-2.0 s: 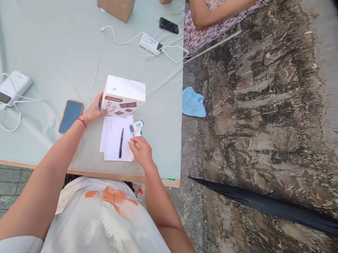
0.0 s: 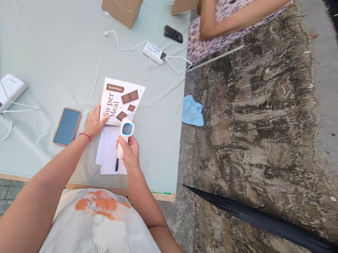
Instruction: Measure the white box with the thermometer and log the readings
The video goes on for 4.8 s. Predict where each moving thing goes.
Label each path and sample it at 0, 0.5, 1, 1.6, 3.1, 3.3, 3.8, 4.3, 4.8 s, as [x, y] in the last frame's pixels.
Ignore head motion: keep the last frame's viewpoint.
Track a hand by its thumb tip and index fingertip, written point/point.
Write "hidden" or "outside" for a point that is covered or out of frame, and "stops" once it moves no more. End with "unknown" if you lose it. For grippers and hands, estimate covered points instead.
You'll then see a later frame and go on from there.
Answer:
white Super Meal box: [121, 101] [122, 101] [125, 105] [128, 104] stops
white and blue infrared thermometer: [125, 134] [141, 144] [138, 146] [134, 151] stops
black pen: [117, 162] [117, 162] [117, 162] [138, 159] [122, 153] [122, 153] [124, 154] stops
left hand: [108, 116]/[101, 104] [111, 119]/[102, 102] [107, 121]/[103, 105] [105, 146]/[105, 140] stops
right hand: [118, 136]/[121, 137] [129, 146]/[132, 141] [132, 150]/[133, 143] [126, 148]/[127, 148] [113, 145]/[112, 148] [112, 146]/[112, 148] [113, 146]/[113, 147] stops

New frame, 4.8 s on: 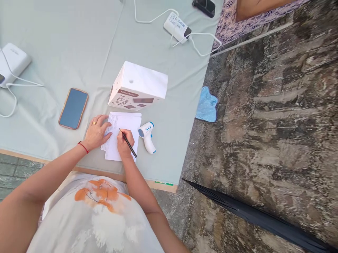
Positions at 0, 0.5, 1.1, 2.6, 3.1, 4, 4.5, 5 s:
white Super Meal box: [138, 87] [132, 88] [130, 85] [135, 89] [138, 89] stops
white and blue infrared thermometer: [147, 136] [144, 130] [136, 114] [144, 129] [146, 135] stops
black pen: [128, 143] [115, 138] [115, 138] [115, 138] [113, 136] [128, 139] stops
left hand: [110, 133]/[110, 126] [110, 105]/[108, 84] [110, 96]/[106, 90] [113, 105]/[111, 85] [107, 125]/[106, 111] [109, 132]/[109, 116] stops
right hand: [121, 133]/[119, 133] [138, 135]/[144, 127] [126, 118]/[124, 123] [136, 134]/[144, 128] [123, 134]/[120, 135] [117, 133]/[116, 133] stops

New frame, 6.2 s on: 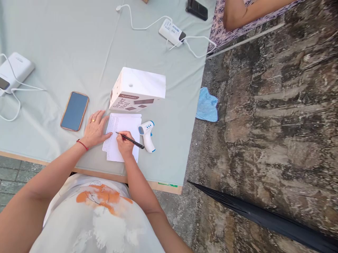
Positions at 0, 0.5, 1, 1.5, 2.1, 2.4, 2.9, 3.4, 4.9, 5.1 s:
white Super Meal box: [137, 90] [137, 90] [137, 90] [137, 90] [134, 89] [133, 83] [133, 85] [132, 86] [136, 89] [136, 89]
white and blue infrared thermometer: [147, 135] [147, 135] [147, 135] [147, 135] [143, 125] [146, 121] [132, 115] [130, 117] [144, 134] [144, 134]
black pen: [130, 140] [130, 140] [130, 140] [131, 141] [137, 142] [137, 142] [137, 142] [137, 142] [142, 143] [133, 142]
left hand: [110, 133]/[108, 117] [110, 133]/[108, 118] [110, 133]/[109, 118] [111, 133]/[109, 118] [110, 106]/[107, 87] [107, 96]/[108, 91] [111, 98]/[108, 94] [115, 105]/[109, 91] [110, 135]/[111, 127] [110, 135]/[111, 128]
right hand: [119, 135]/[119, 135] [120, 134]/[119, 135] [120, 135]/[119, 135] [121, 134]/[119, 135] [136, 133]/[140, 123] [137, 126]/[137, 125] [124, 118]/[123, 123] [123, 118]/[123, 123] [129, 133]/[127, 134] [120, 135]/[120, 134]

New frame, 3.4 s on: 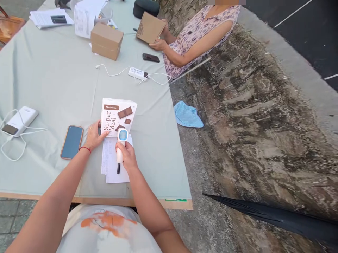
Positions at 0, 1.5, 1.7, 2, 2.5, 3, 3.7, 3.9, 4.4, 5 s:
white and blue infrared thermometer: [121, 141] [138, 154] stops
black pen: [119, 167] [138, 160] [131, 162] [129, 163] [129, 163] [128, 162] [130, 163] [129, 162] [130, 162] [132, 163]
left hand: [109, 131]/[103, 121] [109, 159]/[109, 151] [110, 159]/[109, 152] [111, 160]/[109, 152] stops
right hand: [117, 142]/[118, 146] [125, 155]/[125, 155] [118, 157]/[118, 157] [117, 158]/[116, 159] [117, 158]/[116, 159] [117, 158]/[116, 159] [118, 158]/[117, 159] [118, 158]/[117, 159] [118, 157]/[117, 158] [120, 157]/[120, 158]

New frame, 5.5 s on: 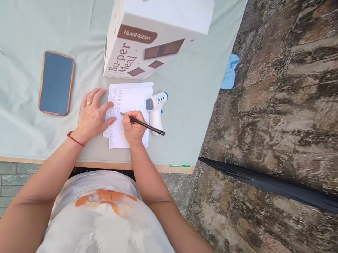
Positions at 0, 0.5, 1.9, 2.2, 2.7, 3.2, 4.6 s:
white Super Meal box: [153, 34] [153, 34] [132, 37] [132, 36] [133, 31] hidden [129, 26]
white and blue infrared thermometer: [157, 110] [157, 110] [153, 59] [155, 58] [160, 84] [148, 100] [151, 109]
black pen: [143, 124] [131, 122] [126, 128] [126, 128] [126, 128] [126, 128] [139, 124]
left hand: [117, 119]/[112, 107] [118, 116]/[111, 104] [111, 70]/[102, 51] [113, 72]/[101, 51] [116, 81]/[94, 38] unknown
right hand: [125, 114]/[124, 117] [133, 111]/[129, 100] [147, 71]/[134, 77] [146, 74]/[136, 77] [150, 97]/[144, 91] [142, 110]/[148, 100] [121, 113]/[122, 114]

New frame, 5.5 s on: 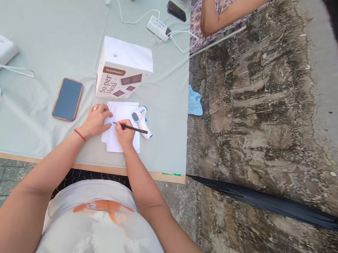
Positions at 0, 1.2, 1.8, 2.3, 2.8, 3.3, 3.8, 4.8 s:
white Super Meal box: [124, 67] [124, 67] [124, 67] [124, 67] [124, 67] hidden hidden [116, 73]
white and blue infrared thermometer: [142, 120] [142, 120] [142, 120] [142, 120] [142, 120] [140, 113] [148, 96] [129, 79]
black pen: [131, 127] [131, 127] [132, 128] [132, 128] [133, 128] [120, 131] [120, 131] hidden
right hand: [118, 123]/[118, 124] [119, 123]/[119, 125] [120, 123]/[120, 124] [120, 124]/[120, 125] [121, 123]/[121, 125] [133, 125]/[129, 117] [142, 106]/[136, 109] [125, 85]/[125, 94]

